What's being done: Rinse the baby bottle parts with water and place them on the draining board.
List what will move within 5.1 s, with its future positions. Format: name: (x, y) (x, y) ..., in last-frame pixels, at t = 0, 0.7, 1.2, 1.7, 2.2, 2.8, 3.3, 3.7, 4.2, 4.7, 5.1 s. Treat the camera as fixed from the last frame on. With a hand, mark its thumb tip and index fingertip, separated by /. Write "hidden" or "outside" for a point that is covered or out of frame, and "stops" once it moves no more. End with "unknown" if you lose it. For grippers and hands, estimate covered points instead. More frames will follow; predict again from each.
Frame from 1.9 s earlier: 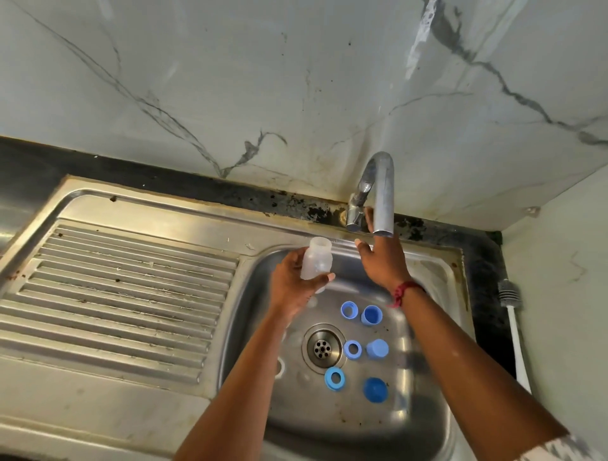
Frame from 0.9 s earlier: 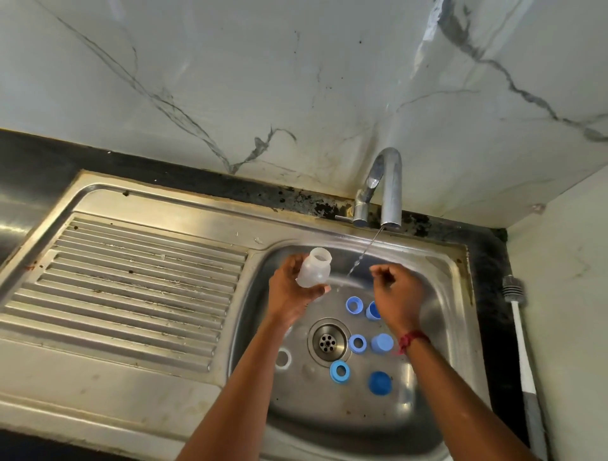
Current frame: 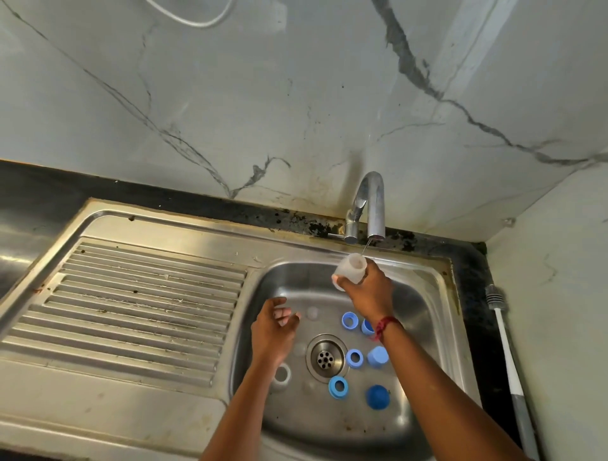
clear plastic baby bottle: (350, 271) (348, 278) (355, 280) (370, 282) (357, 275) (348, 277) (356, 269) (351, 267) (353, 269) (365, 263) (354, 292)
right hand: (334, 279)/(353, 263) (334, 282)/(350, 269) (341, 290)/(360, 274) (364, 298)/(369, 274) (351, 286)/(360, 265) (341, 278)/(349, 248) (346, 284)/(352, 253) (336, 277)/(351, 251) (357, 256)/(357, 253) (377, 259)/(365, 260) (354, 287)/(359, 282)

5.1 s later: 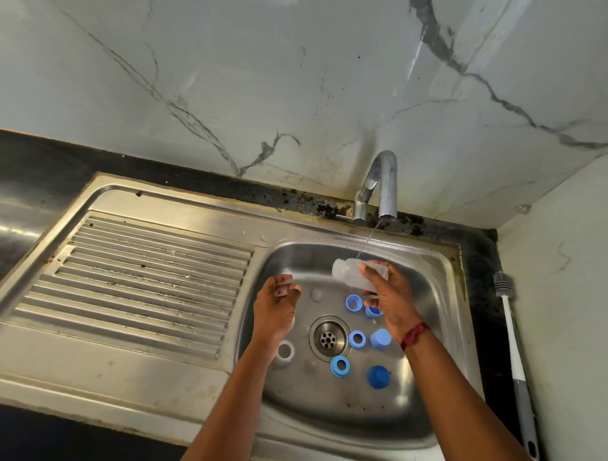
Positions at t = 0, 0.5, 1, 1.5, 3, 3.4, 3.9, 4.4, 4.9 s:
clear plastic baby bottle: (360, 274) (330, 296) (250, 251) (219, 241) stops
clear silicone bottle nipple: (317, 295) (317, 295) (317, 295) (317, 295) (317, 295) (317, 295) (317, 292) (317, 290) (355, 267)
left hand: (299, 289)/(294, 279) (288, 306)/(284, 292) (202, 290)/(194, 278) (166, 294)/(157, 286) (177, 288)/(170, 278) (277, 282)/(276, 274) (292, 287)/(296, 274) (301, 286)/(301, 277) (345, 275)/(347, 262)
right hand: (361, 269)/(366, 264) (326, 304)/(337, 271) (250, 268)/(254, 227) (214, 253)/(214, 216) (238, 257)/(235, 218) (326, 300)/(316, 297) (322, 294)/(321, 291) (321, 289)/(320, 291) (349, 271)/(353, 254)

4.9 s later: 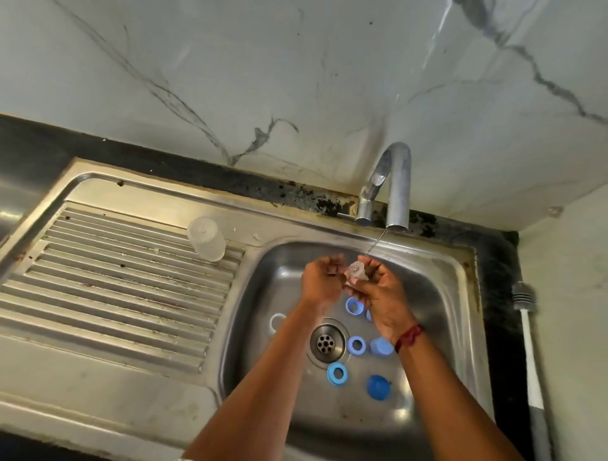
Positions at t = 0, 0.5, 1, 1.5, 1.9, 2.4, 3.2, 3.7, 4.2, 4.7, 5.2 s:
clear silicone bottle nipple: (356, 272) (348, 267) (351, 265) (352, 264) (349, 261) (354, 260) (358, 260) (351, 264) (329, 289) (264, 290) (213, 283)
left hand: (346, 281)/(348, 267) (329, 266)/(328, 252) (340, 269)/(346, 263) (345, 264)/(348, 266) (342, 259)/(349, 265) (333, 276)/(341, 269) (334, 272)/(335, 261) (321, 274)/(320, 263) (300, 299)/(301, 287) (240, 300)/(240, 291) (153, 307)/(147, 295)
right hand: (350, 278)/(355, 259) (343, 274)/(350, 254) (345, 273)/(351, 246) (357, 258)/(350, 270) (350, 260)/(351, 264) (351, 263)/(355, 250) (353, 271)/(359, 247) (345, 272)/(358, 252) (335, 290)/(334, 279) (268, 288)/(269, 277) (214, 278)/(210, 272)

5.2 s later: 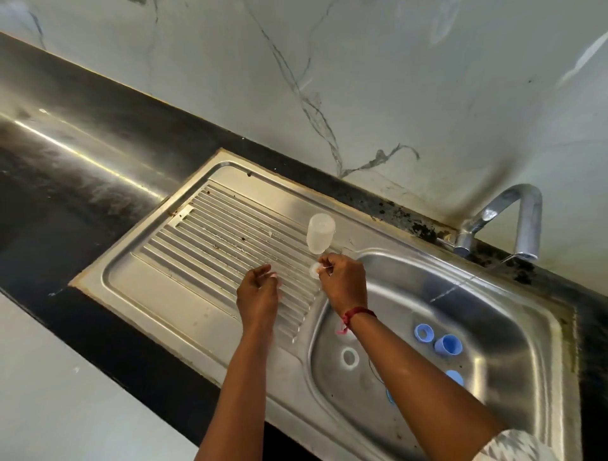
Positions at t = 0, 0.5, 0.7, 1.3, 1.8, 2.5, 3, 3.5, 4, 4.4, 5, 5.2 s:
periwinkle blue screw ring: (424, 333) (424, 333) (424, 333) (424, 333) (424, 333) (424, 333) (423, 331) (427, 308) (439, 299) (440, 291) (440, 302) (445, 295)
left hand: (272, 276)/(269, 265) (269, 275)/(266, 265) (270, 274)/(267, 265) (272, 274)/(268, 266) (297, 270)/(294, 261) (409, 296)/(407, 300) (410, 292)/(402, 295) (402, 289)/(401, 289) (419, 296)/(426, 291) (430, 292)/(437, 299) (424, 293)/(429, 294) (423, 300)/(437, 298)
right hand: (323, 266)/(320, 260) (319, 263)/(317, 257) (318, 262)/(317, 256) (322, 263)/(319, 259) (338, 272)/(332, 259) (435, 342)/(429, 337) (430, 334)/(424, 324) (419, 315)/(427, 301) (429, 306)/(442, 284) (432, 296)/(439, 282) (433, 290)/(432, 292) (430, 295)/(445, 290)

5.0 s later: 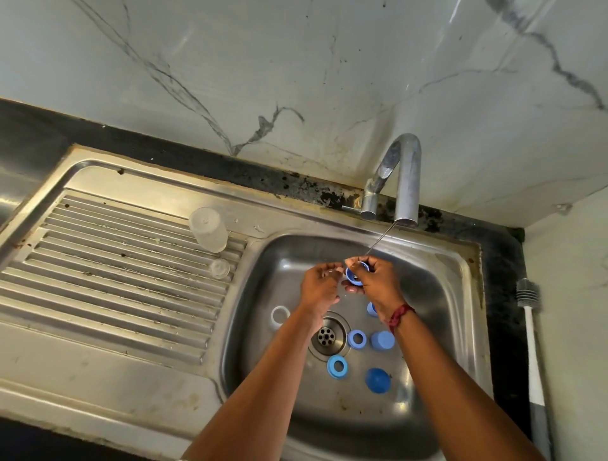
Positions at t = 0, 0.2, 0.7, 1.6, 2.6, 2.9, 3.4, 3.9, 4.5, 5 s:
periwinkle blue screw ring: (357, 273) (361, 264) (355, 265) (360, 260) (374, 259) (366, 260) (365, 264) (366, 246) (368, 269) (344, 294)
left hand: (339, 268)/(344, 267) (338, 276)/(351, 271) (359, 256)/(359, 261) (362, 254)/(368, 261) (360, 264)/(366, 259) (356, 264)/(360, 261) (352, 273)/(352, 277) (336, 262)/(339, 264) (330, 274)/(331, 275) (299, 301)/(304, 302)
right hand: (347, 262)/(346, 265) (344, 268)/(358, 260) (345, 274)/(356, 257) (369, 245)/(360, 270) (360, 267)/(370, 246) (353, 270)/(362, 247) (361, 268)/(362, 255) (357, 252)/(360, 242) (360, 283)/(369, 247) (331, 310)/(334, 284)

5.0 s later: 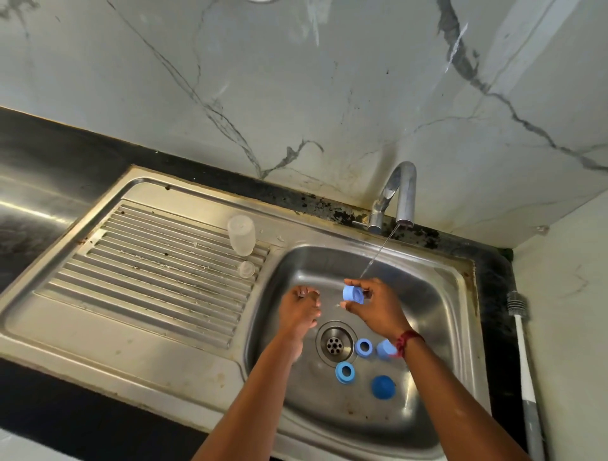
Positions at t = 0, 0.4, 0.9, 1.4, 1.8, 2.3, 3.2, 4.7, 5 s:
periwinkle blue screw ring: (353, 295) (329, 294) (237, 283) (213, 270) (217, 266) (221, 261) stops
periwinkle blue bottle cap: (383, 317) (383, 317) (383, 317) (383, 317) (383, 317) (383, 317) hidden (369, 269) (366, 275)
left hand: (315, 297)/(319, 297) (303, 294)/(303, 296) (211, 282)/(215, 283) (175, 278)/(180, 276) (174, 276)/(175, 271) (193, 269)/(197, 267) (348, 294)/(351, 293) (324, 281)/(328, 279) (326, 280)/(329, 279)
right hand: (342, 306)/(345, 283) (324, 310)/(328, 288) (234, 293)/(233, 269) (219, 275)/(209, 271) (212, 263)/(212, 256) (229, 278)/(220, 265) (374, 319)/(372, 305) (355, 275)/(368, 263) (354, 279)/(368, 267)

